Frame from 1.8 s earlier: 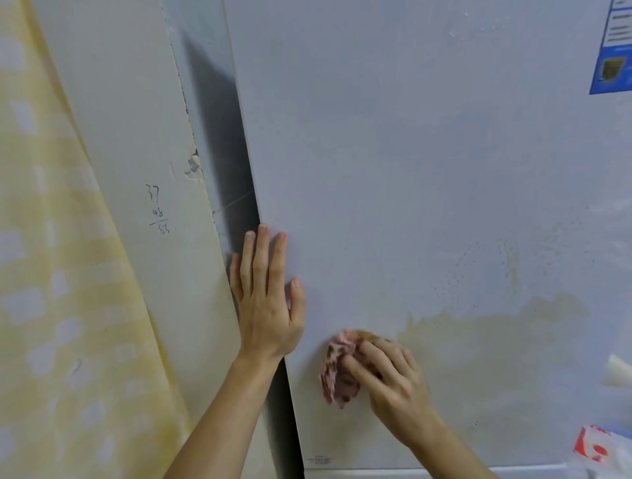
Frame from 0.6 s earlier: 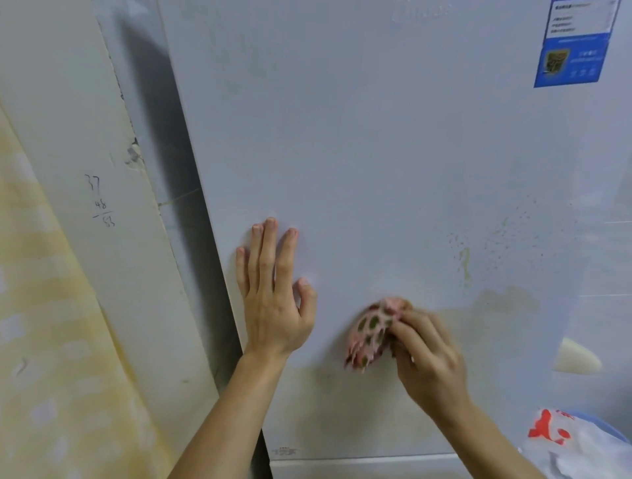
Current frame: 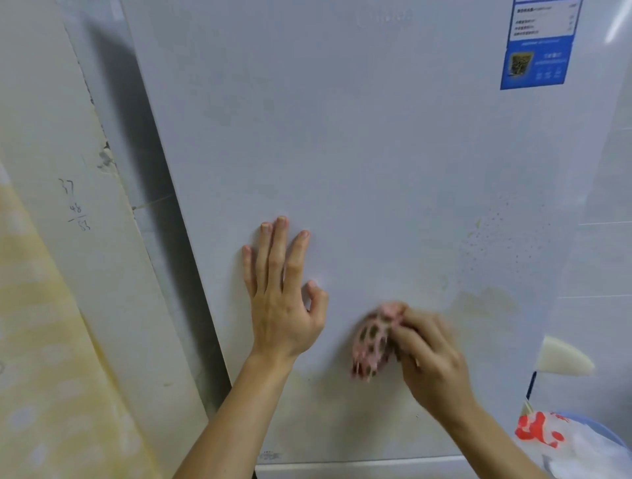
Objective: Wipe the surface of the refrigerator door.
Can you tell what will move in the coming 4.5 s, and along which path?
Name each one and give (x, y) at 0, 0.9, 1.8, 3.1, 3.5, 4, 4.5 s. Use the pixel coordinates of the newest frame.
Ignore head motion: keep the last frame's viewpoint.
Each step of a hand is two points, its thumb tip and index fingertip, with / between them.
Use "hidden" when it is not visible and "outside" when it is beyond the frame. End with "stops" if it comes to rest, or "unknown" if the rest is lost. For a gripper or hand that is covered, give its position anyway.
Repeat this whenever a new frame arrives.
pink patterned cleaning cloth: (376, 338) (448, 320) (547, 217) (480, 201) (383, 306) (326, 343) (326, 242)
left hand: (306, 277)/(295, 229) (367, 281)/(363, 229) (398, 279)/(398, 225) (335, 281)/(315, 227) (328, 280)/(307, 229) (289, 293)/(269, 228) (255, 296)/(229, 228)
right hand: (408, 327)/(396, 326) (476, 312)/(460, 312) (573, 237)/(564, 218) (496, 218)/(492, 194) (415, 300)/(400, 296) (356, 319)/(342, 316) (350, 256)/(341, 233)

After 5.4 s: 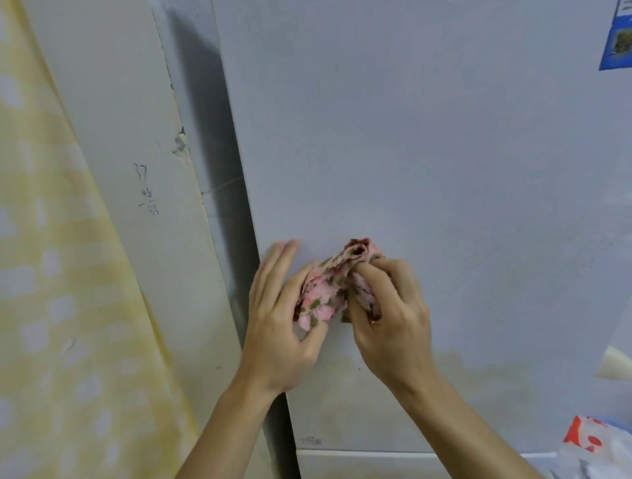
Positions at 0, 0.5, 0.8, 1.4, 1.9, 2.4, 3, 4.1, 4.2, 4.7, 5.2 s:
pink patterned cleaning cloth: (335, 283) (326, 318) (326, 351) (349, 358) (339, 372) (324, 368) (321, 323) (376, 303) (332, 291) (314, 268) (300, 233)
left hand: (321, 307)/(313, 256) (298, 287)/(318, 288) (315, 299)/(311, 327) (314, 312)/(294, 327) (336, 326)/(333, 330) (314, 308)/(325, 313) (297, 296)/(280, 266) (253, 262)/(265, 269) (239, 259)/(251, 263) (223, 249)/(232, 252) (226, 246)/(208, 212)
right hand: (358, 289)/(357, 263) (342, 309)/(357, 268) (341, 297)/(356, 332) (337, 295)/(366, 327) (368, 335)/(356, 339) (375, 283)/(383, 337) (344, 310)/(363, 286) (401, 249)/(383, 264) (357, 261)/(325, 266) (301, 255)/(297, 255) (254, 250)/(267, 202)

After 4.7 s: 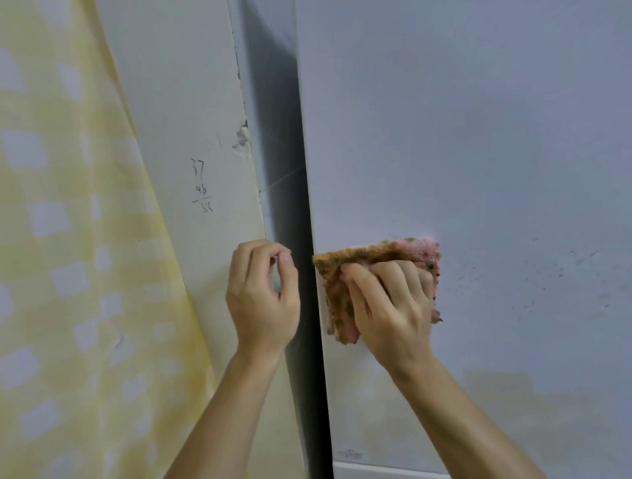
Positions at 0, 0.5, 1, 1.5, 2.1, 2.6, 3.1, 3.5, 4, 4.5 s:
pink patterned cleaning cloth: (375, 277) (362, 238) (369, 328) (408, 235) (505, 204) (549, 236) (537, 321) outside outside outside
left hand: (278, 253)/(285, 255) (280, 249)/(262, 212) (275, 255)/(265, 223) (330, 262)/(321, 224) (372, 276)/(363, 234) (394, 284)/(398, 238) (438, 289)/(452, 238) (472, 281)/(486, 233) (549, 281)/(572, 232) (553, 277)/(576, 229)
right hand: (361, 261)/(357, 261) (309, 254)/(328, 203) (344, 343)/(333, 309) (371, 255)/(380, 209) (462, 220)/(486, 170) (513, 249)/(530, 205) (519, 339)/(515, 303) outside outside outside

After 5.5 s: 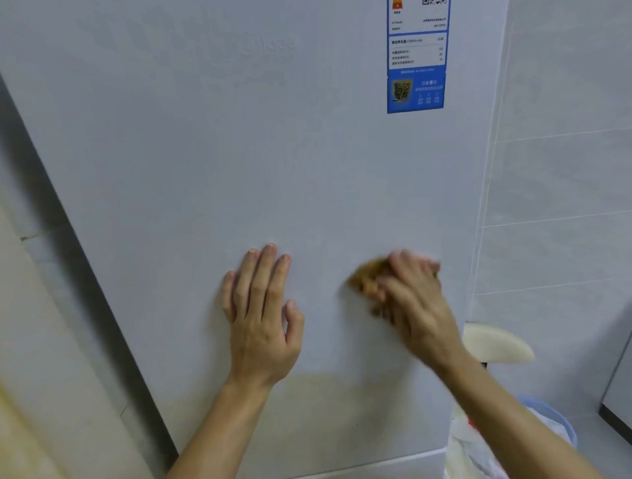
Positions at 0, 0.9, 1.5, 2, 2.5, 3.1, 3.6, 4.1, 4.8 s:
pink patterned cleaning cloth: (387, 281) (393, 227) (291, 310) (222, 381) (204, 246) (142, 251) (190, 419) (248, 309) (353, 297)
left hand: (285, 296)/(278, 255) (249, 301)/(239, 259) (212, 309)/(197, 270) (156, 328)/(142, 284) (145, 328)/(133, 286) (121, 327)/(105, 288) (122, 338)/(108, 298) (183, 325)/(168, 287) (257, 321)/(240, 285)
right hand: (390, 290)/(379, 268) (395, 250)/(391, 208) (311, 312)/(293, 298) (236, 385)/(207, 377) (221, 255)/(209, 236) (179, 252)/(166, 238) (193, 418)/(184, 414) (265, 314)/(255, 301) (361, 301)/(355, 290)

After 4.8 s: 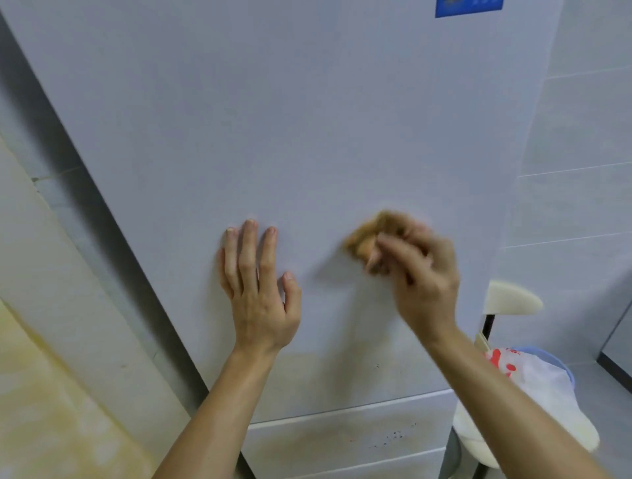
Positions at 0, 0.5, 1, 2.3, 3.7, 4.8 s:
pink patterned cleaning cloth: (381, 240) (472, 188) (429, 322) (411, 307) (278, 294) (198, 339)
left hand: (281, 267)/(263, 229) (305, 269)/(294, 228) (325, 269)/(321, 224) (325, 268)/(322, 225) (217, 322)/(202, 292) (202, 380)/(180, 351)
right hand: (390, 244)/(384, 233) (496, 188)/(469, 188) (443, 319)/(426, 314) (427, 318)/(412, 300) (295, 309)/(278, 293) (215, 343)/(205, 330)

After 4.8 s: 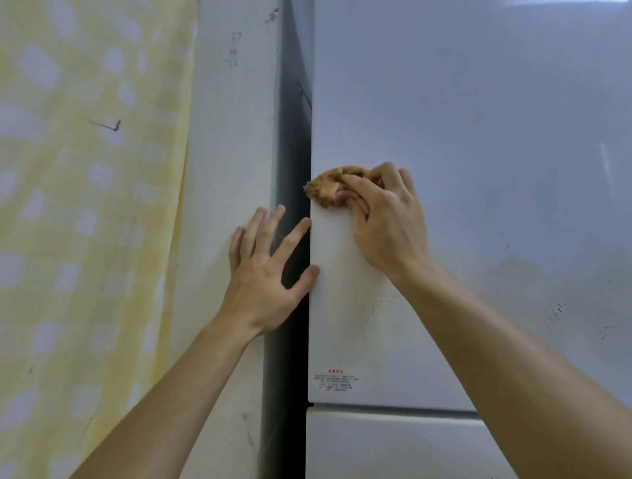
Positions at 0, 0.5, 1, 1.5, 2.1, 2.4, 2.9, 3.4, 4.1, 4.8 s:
pink patterned cleaning cloth: (338, 188) (310, 369) (304, 362) (370, 250) (405, 220) (404, 353) (440, 218) (458, 269) (489, 265) (492, 297)
left hand: (315, 263)/(306, 216) (286, 267)/(295, 218) (276, 269)/(273, 230) (314, 290)/(309, 246) (344, 290)/(336, 252) (347, 293)/(338, 253) (360, 297)/(350, 249) (364, 296)/(362, 247) (381, 291)/(371, 247) (391, 282)/(386, 246)
right hand: (355, 193)/(348, 179) (337, 365)/(319, 364) (329, 357)/(315, 359) (388, 254)/(373, 250) (421, 222)/(410, 210) (434, 352)/(411, 345) (461, 228)/(449, 216) (484, 273)/(467, 255) (515, 267)/(500, 260) (513, 302)/(506, 294)

